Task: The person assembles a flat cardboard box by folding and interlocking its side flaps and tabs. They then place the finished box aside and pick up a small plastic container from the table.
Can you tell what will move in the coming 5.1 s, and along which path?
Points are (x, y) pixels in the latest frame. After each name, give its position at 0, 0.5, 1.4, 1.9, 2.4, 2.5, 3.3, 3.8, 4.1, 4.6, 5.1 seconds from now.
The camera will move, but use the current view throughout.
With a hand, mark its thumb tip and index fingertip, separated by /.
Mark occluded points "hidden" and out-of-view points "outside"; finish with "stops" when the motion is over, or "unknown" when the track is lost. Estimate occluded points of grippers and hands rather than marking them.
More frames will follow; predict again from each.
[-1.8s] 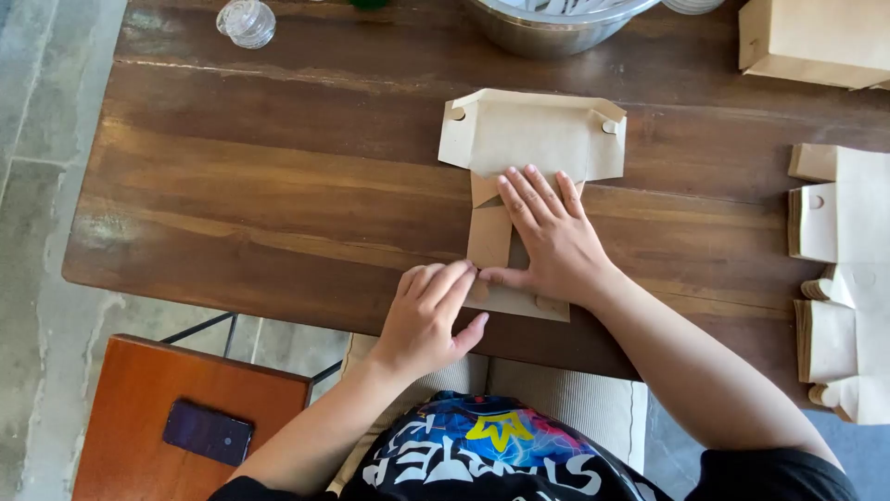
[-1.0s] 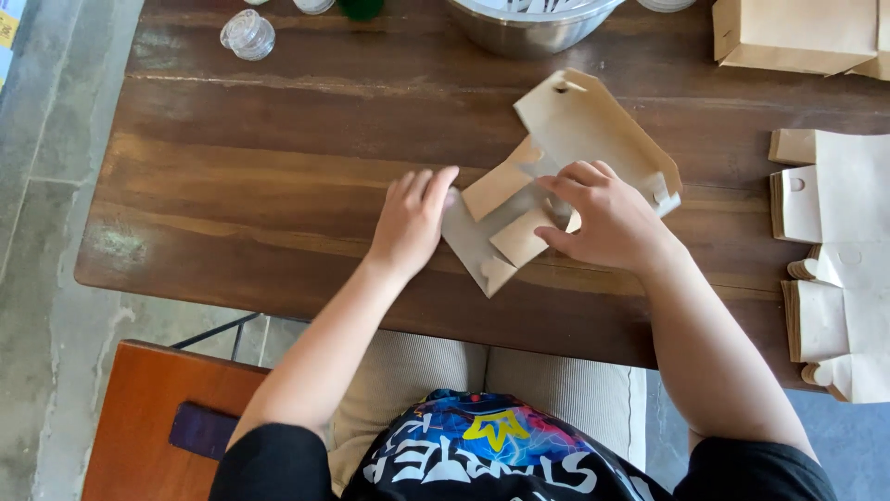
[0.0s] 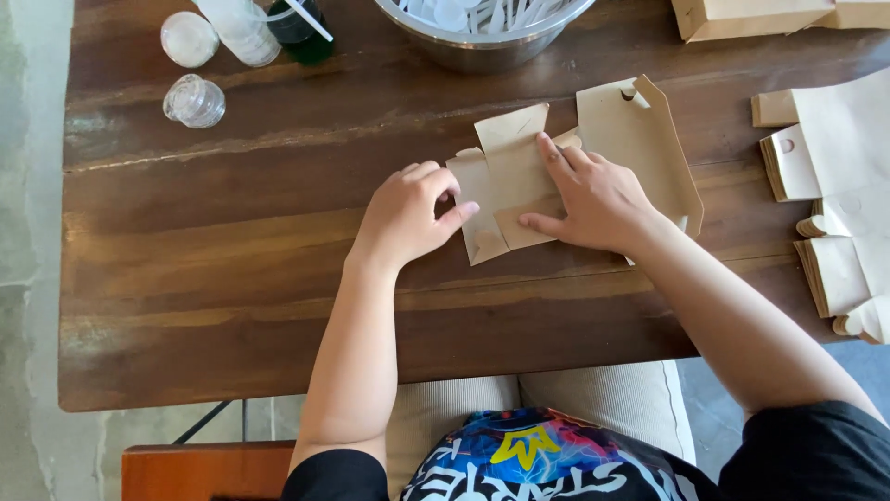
brown cardboard takeout box: (573, 175) (570, 174) (578, 169) (581, 166) (594, 166) (596, 165) (598, 161) (603, 162) (606, 162) (615, 172) (562, 179)
left hand: (471, 209)/(455, 197) (473, 237)/(465, 232) (483, 226)/(473, 225) (490, 221)/(477, 219) (505, 188)/(499, 190) (508, 188)/(503, 191) (508, 193)/(502, 195) (506, 187)/(496, 190) (506, 181)/(501, 182) (526, 227)/(522, 193) (479, 208)/(499, 198)
right hand: (523, 222)/(541, 133) (530, 226)/(540, 168) (526, 180)/(546, 148) (529, 187)/(549, 160) (538, 185)/(534, 184) (537, 184)/(533, 186) (538, 180)/(531, 189) (540, 179)/(528, 183) (539, 178)/(527, 183) (519, 222)/(537, 225) (504, 291)/(517, 295)

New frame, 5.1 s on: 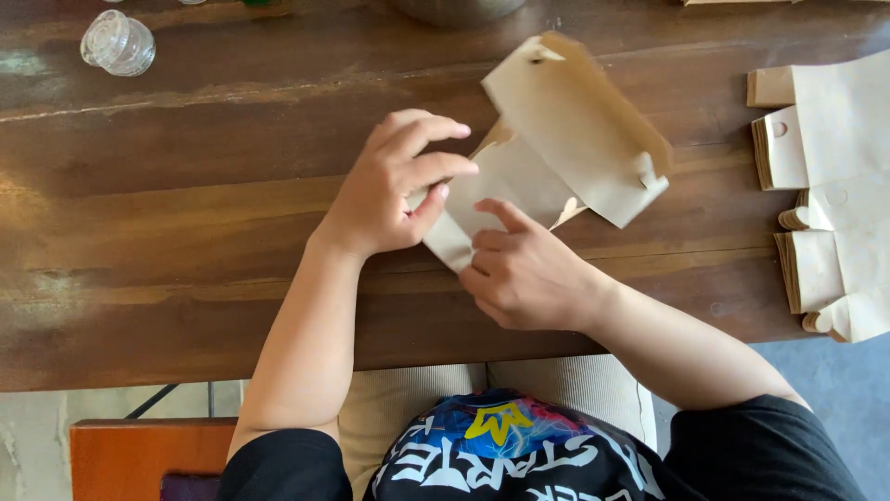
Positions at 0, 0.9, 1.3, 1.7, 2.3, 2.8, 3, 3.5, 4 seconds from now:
brown cardboard takeout box: (540, 156) (455, 173) (395, 158) (395, 146) stops
left hand: (446, 185)/(468, 174) (474, 268)/(478, 278) (473, 167)/(470, 176) (468, 148)/(467, 157) (485, 153)/(481, 155) (489, 152)/(484, 154) (494, 158)/(490, 156) (493, 156)/(490, 159) (498, 162)/(499, 167)
right hand: (471, 277)/(484, 281) (595, 181)/(564, 195) (547, 151)/(544, 131) (509, 166)/(516, 134) (516, 154)/(525, 165) (504, 154)/(520, 155) (500, 156)/(518, 155) (509, 157)/(515, 138) (512, 153)/(514, 132)

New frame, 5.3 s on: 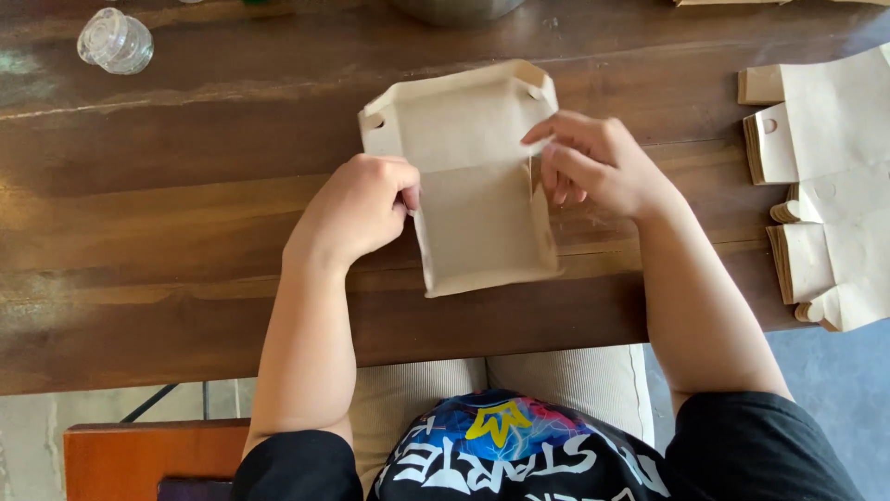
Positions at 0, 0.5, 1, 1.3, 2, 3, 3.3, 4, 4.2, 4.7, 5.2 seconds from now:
brown cardboard takeout box: (470, 175) (474, 147) (508, 138) (510, 121) (526, 106) (523, 100) (527, 91) (528, 91) (527, 90) (527, 90) (557, 103)
left hand: (389, 204)/(406, 215) (381, 146)/(406, 146) (400, 148)/(398, 164) (405, 119)/(381, 82) (470, 173)/(466, 171) (482, 163)/(480, 164) (472, 154)/(471, 160) (468, 151)/(470, 150) (472, 154)/(472, 151) (480, 158)/(486, 151) (426, 126)/(449, 108)
right hand: (553, 154)/(525, 145) (543, 175)/(534, 176) (549, 194)/(547, 194) (537, 172)/(518, 190) (511, 169)/(521, 177) (510, 157)/(511, 174) (494, 211)/(512, 205) (511, 144)/(518, 178) (510, 146)/(520, 178) (508, 146)/(527, 176) (557, 142)/(555, 204)

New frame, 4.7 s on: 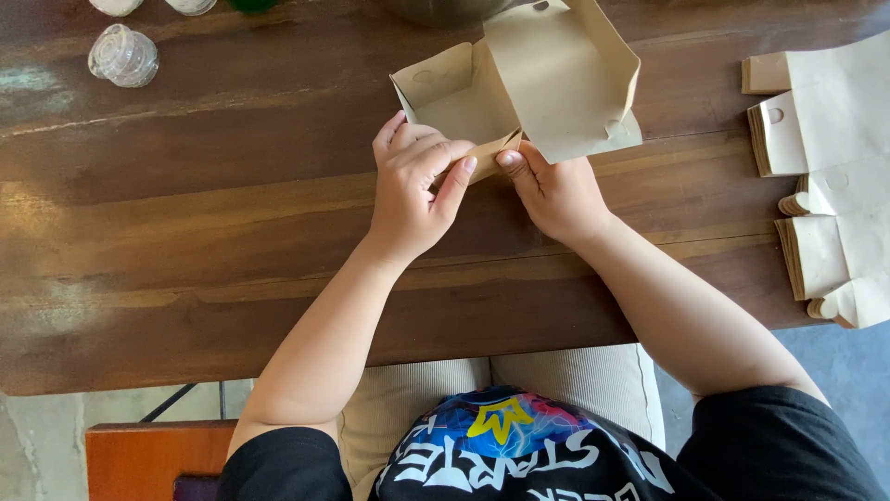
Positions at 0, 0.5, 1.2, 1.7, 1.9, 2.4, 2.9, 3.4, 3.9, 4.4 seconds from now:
brown cardboard takeout box: (517, 89) (550, 100) (512, 122) (546, 147) (550, 142) (547, 140) (536, 136) (541, 138) (547, 138) (548, 142)
left hand: (471, 159)/(477, 151) (412, 130)/(436, 110) (453, 181)/(440, 114) (508, 207)/(503, 143) (495, 189)/(500, 150) (471, 185)/(486, 178) (481, 180)/(491, 174) (488, 188)/(496, 187) (491, 194)/(503, 192) (495, 180)/(501, 156)
right hand: (501, 146)/(522, 174) (551, 139)/(551, 202) (571, 121)/(571, 163) (530, 212)/(523, 196) (535, 190)/(524, 192) (528, 185)/(522, 175) (527, 174)/(521, 159) (518, 184)/(513, 161) stops

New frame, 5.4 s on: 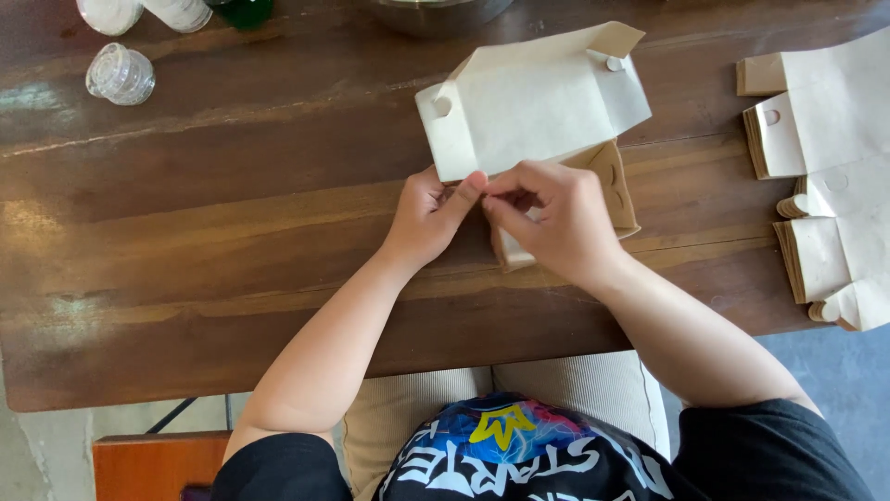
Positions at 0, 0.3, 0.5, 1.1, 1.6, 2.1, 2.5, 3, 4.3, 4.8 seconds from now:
brown cardboard takeout box: (540, 150) (494, 190) (465, 233) (465, 190) (467, 184) (450, 145) (468, 132) (405, 130) (401, 131) (408, 126)
left hand: (484, 177)/(493, 197) (432, 151)/(417, 203) (427, 167)/(377, 192) (330, 140)/(331, 98) (476, 258)/(474, 217) (522, 285)/(511, 177) (470, 238)/(506, 183) (350, 231)/(403, 192) (471, 183)/(452, 118) (471, 190)/(455, 123)
right hand: (489, 202)/(489, 191) (590, 114)/(588, 124) (570, 141)/(577, 106) (556, 146)/(554, 151) (551, 135)/(549, 137) (555, 133)/(554, 133) (553, 150)/(552, 101) (510, 204)/(452, 146) (486, 198)/(496, 196) (474, 149)/(486, 153)

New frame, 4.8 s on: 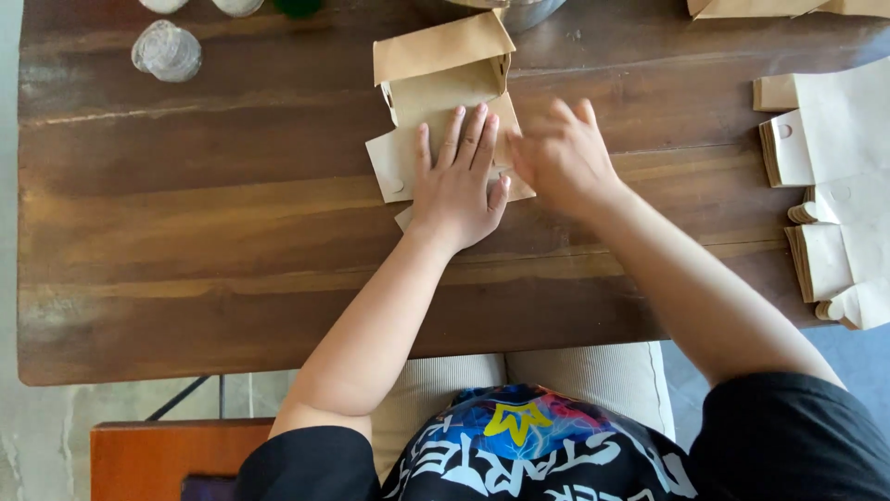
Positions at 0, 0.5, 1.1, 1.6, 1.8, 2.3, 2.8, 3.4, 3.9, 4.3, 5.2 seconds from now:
right hand: (510, 144)/(519, 150) (509, 116)/(516, 119) (520, 147)/(526, 152) (531, 195)/(542, 205) (517, 147)/(528, 158) (530, 200)/(538, 207) (511, 123)/(520, 133) (508, 113)/(522, 126) (522, 152)/(532, 170) (521, 160)/(533, 175) (531, 189)/(536, 195)

